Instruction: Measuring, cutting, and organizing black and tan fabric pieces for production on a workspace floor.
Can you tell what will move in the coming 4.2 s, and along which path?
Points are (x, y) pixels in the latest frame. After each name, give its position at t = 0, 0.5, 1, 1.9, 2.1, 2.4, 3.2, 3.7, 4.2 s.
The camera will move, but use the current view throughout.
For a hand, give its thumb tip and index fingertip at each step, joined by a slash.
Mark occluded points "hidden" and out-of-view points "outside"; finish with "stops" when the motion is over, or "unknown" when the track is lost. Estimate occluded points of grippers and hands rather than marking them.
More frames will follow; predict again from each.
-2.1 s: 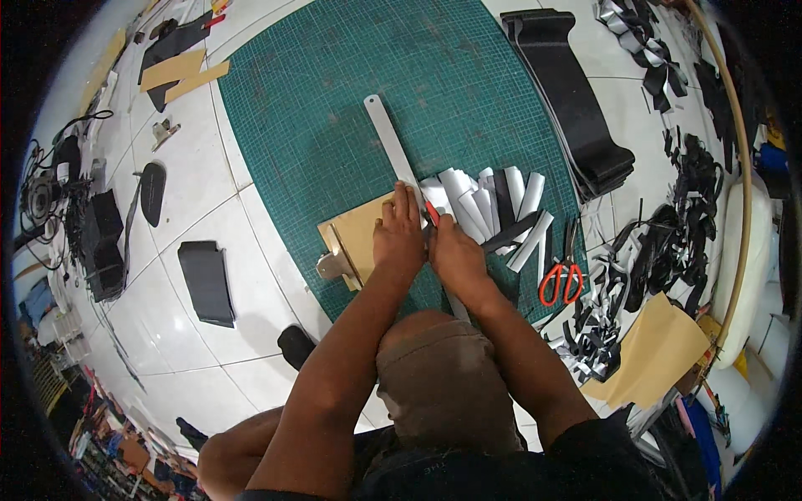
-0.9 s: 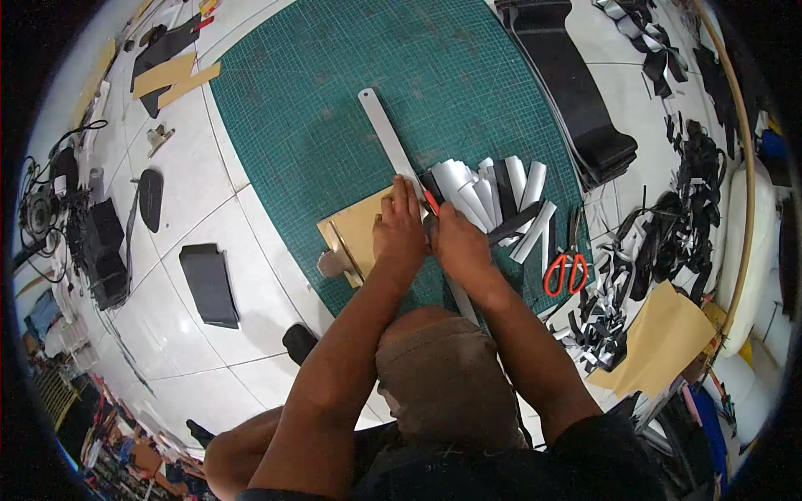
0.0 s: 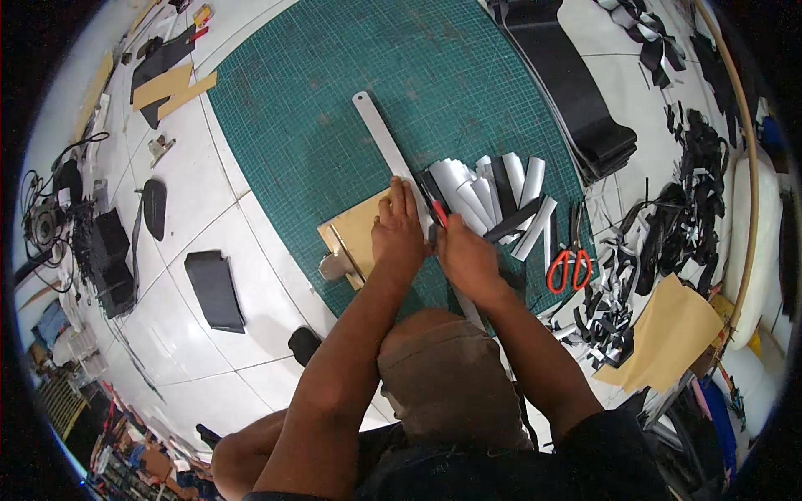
red utility knife: (440, 213) (459, 267) (440, 212) (444, 221) (425, 205) (447, 250) (432, 217) (481, 261) (451, 260)
right hand: (443, 236)/(453, 233) (464, 283)/(469, 275) (443, 234)/(452, 232) (447, 243)/(459, 242) (432, 224)/(442, 222) (454, 268)/(461, 264) (443, 241)/(448, 236) (474, 273)/(486, 274) (451, 274)/(462, 269)

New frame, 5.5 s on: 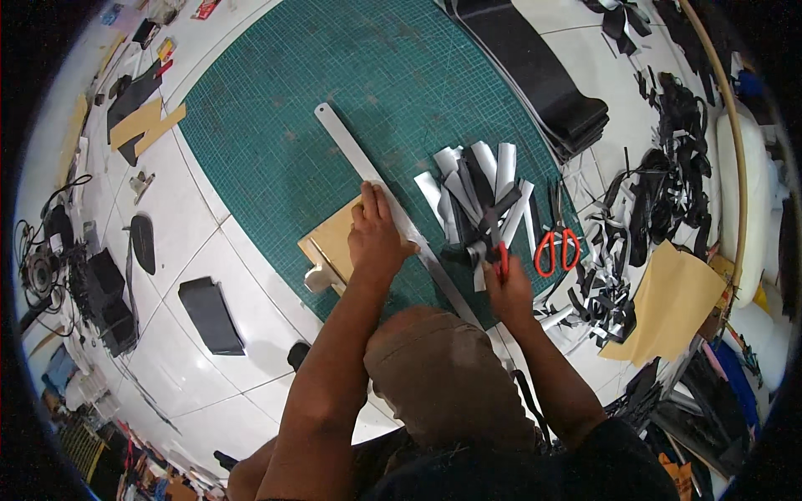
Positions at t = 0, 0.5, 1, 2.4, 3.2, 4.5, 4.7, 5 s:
long steel ruler: (397, 209) (397, 209) (397, 209) (397, 209) (397, 209) (432, 191) (433, 209) (457, 236)
red utility knife: (503, 259) (450, 197) (490, 225) (515, 264) (502, 248) (500, 235) (493, 246) (510, 263)
large metal bulldog clip: (322, 274) (322, 274) (322, 274) (322, 274) (319, 268) (329, 283) (308, 307) (390, 330)
bunch of black and white offcut strips: (476, 200) (463, 188) (481, 224) (605, 316) stops
short white strip: (429, 193) (429, 193) (429, 193) (429, 193) (498, 268) (496, 235) stops
left hand: (415, 248)/(374, 186) (413, 249)/(374, 185) (413, 247)/(375, 184) (295, 263)/(293, 254) (308, 269)/(300, 263) (317, 284)/(304, 279) (298, 309)/(287, 304) (365, 329)/(355, 307)
right hand: (485, 264)/(498, 264) (436, 216)/(470, 190) (499, 239)/(506, 225) (515, 273)/(520, 261) (500, 250)/(496, 239) (490, 243)/(511, 228) (478, 253)/(495, 235) (405, 323)/(412, 290)

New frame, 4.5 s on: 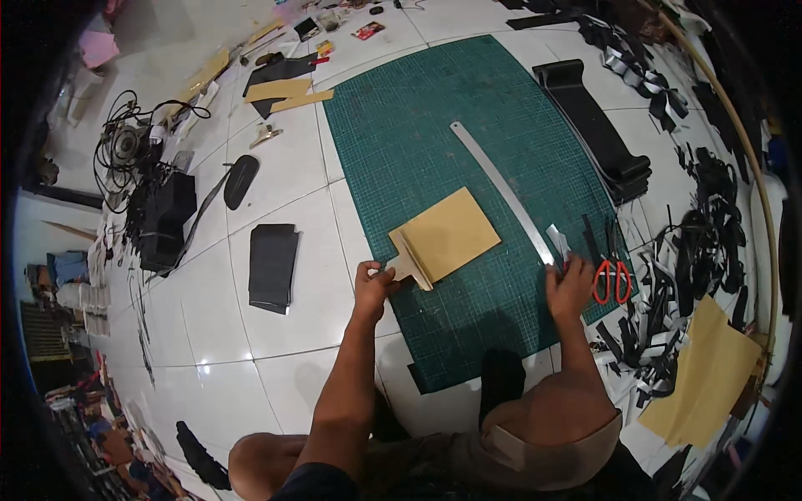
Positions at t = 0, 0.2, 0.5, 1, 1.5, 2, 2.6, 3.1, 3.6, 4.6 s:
long steel ruler: (515, 204) (516, 208) (497, 191) stops
red utility knife: (563, 259) (557, 262) (570, 280) stops
large metal bulldog clip: (406, 264) (377, 281) (453, 315) (511, 302) stops
tan rectangular template: (447, 235) (447, 235) (447, 235) (444, 236) (443, 235) (480, 198) (537, 175) stops
stack of black fabric rectangles: hidden hidden hidden hidden hidden (436, 252) (436, 237) (437, 238) (378, 253) (350, 246)
left hand: (390, 270)/(378, 264) (362, 288)/(352, 282) (425, 315)/(421, 296) (420, 267)/(397, 257) (415, 271)/(394, 258) (406, 254)/(383, 259) (420, 257)/(390, 258) (421, 241)/(401, 253) (274, 306)/(281, 319) (283, 295)/(281, 295)
right hand: (554, 267)/(572, 256) (543, 269)/(560, 254) (467, 317)/(478, 295) (493, 259)/(504, 242) (475, 236)/(486, 225) (527, 205)/(524, 203) (475, 239)/(491, 227) (487, 235)/(503, 225) (411, 227)/(414, 203) (284, 237)/(293, 230)

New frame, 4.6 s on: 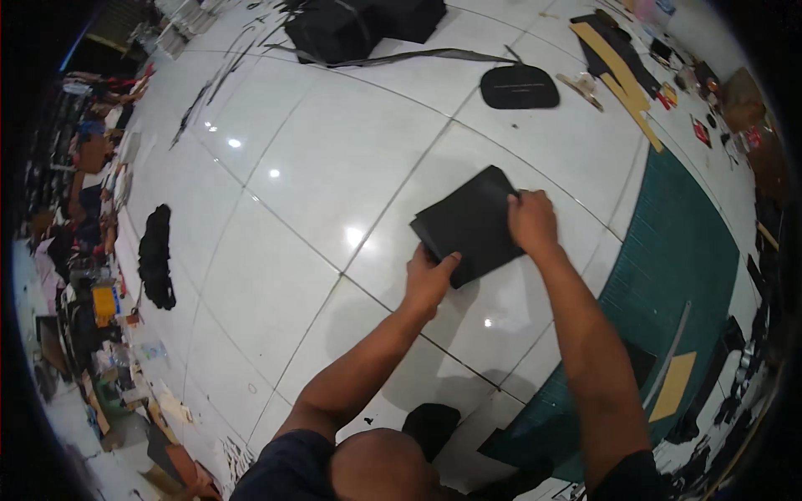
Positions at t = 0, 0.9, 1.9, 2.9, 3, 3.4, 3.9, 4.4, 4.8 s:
stack of black fabric rectangles: (639, 369) (639, 369) (639, 369) (620, 375) (618, 376) (621, 379) (622, 384) (590, 384) (497, 324)
stack of black fabric rectangles: (470, 225) (469, 237) (506, 285) (482, 296) (480, 295) (482, 297) (478, 296) (463, 294) (434, 273)
left hand: (459, 252)/(444, 239) (443, 235)/(435, 234) (468, 277)/(466, 257) (447, 277)/(447, 266) stops
right hand: (514, 198)/(524, 199) (500, 223)/(524, 207) (523, 297)/(538, 289) (631, 368)/(642, 371) (630, 368)/(643, 368) (629, 368)/(644, 365) (635, 374)/(649, 365) (601, 345)/(610, 321) (510, 302)/(520, 292)

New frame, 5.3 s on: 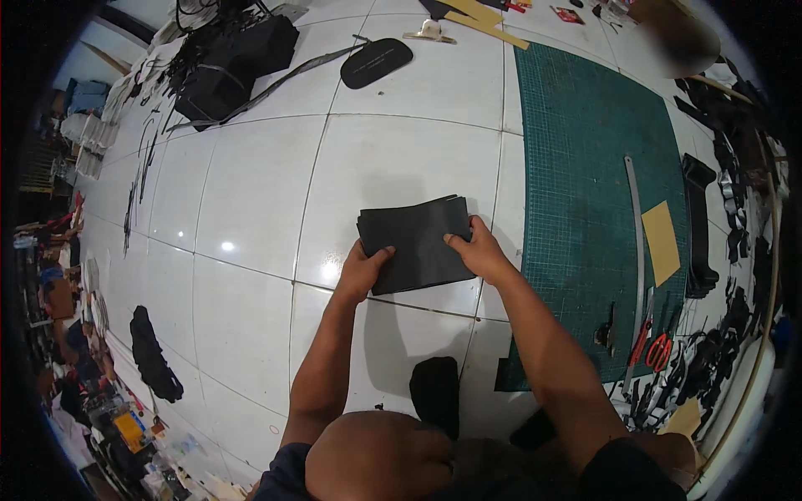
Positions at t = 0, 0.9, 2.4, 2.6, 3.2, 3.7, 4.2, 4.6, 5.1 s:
stack of black fabric rectangles: (416, 244) (428, 276) (450, 251) (502, 217) (676, 335) (686, 385) (681, 393) (676, 433) (683, 399)
long black and gray fabric strip: hidden hidden hidden hidden (637, 438) (677, 437) (695, 411) (672, 412) (638, 411)
left hand: (391, 248)/(383, 239) (396, 285)/(391, 276) (415, 247)/(411, 234) (449, 204)/(441, 189) (628, 298)/(618, 244) (650, 359)/(647, 326) (650, 368)/(642, 339) (645, 424)/(647, 395) (659, 378)/(649, 364)
right hand: (444, 233)/(459, 223) (456, 285)/(471, 276) (633, 345)/(634, 327) (681, 389)/(684, 385) (634, 440)/(630, 451) (689, 444)/(686, 442) (694, 421)/(692, 419) (650, 417)/(665, 399) (634, 427)/(631, 425)

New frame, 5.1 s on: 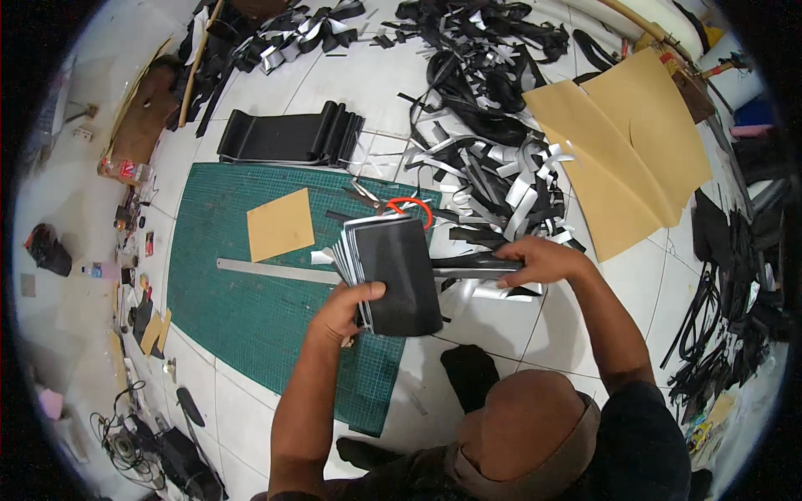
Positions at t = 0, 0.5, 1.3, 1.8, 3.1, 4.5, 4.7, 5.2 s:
stack of black fabric rectangles: (391, 276) (376, 262) (361, 257) (437, 298) (405, 322) (408, 335) (412, 336) (405, 332)
long black and gray fabric strip: (476, 267) (442, 295) (422, 313) (397, 271) (414, 324) (399, 344) (406, 348) (414, 351)
left hand: (381, 289)/(389, 271) (381, 279)/(368, 261) (361, 276)/(342, 255) (412, 319)/(413, 285) (401, 353)/(417, 332) (410, 343)/(407, 341) (414, 346)/(412, 344) (409, 344)/(412, 350)
right hand: (499, 278)/(503, 270) (488, 314)/(490, 305) (475, 351)/(478, 344) (391, 243)/(394, 235) (423, 319)/(421, 313) (385, 321)/(381, 294) (392, 328)/(385, 305) (424, 357)/(422, 346)

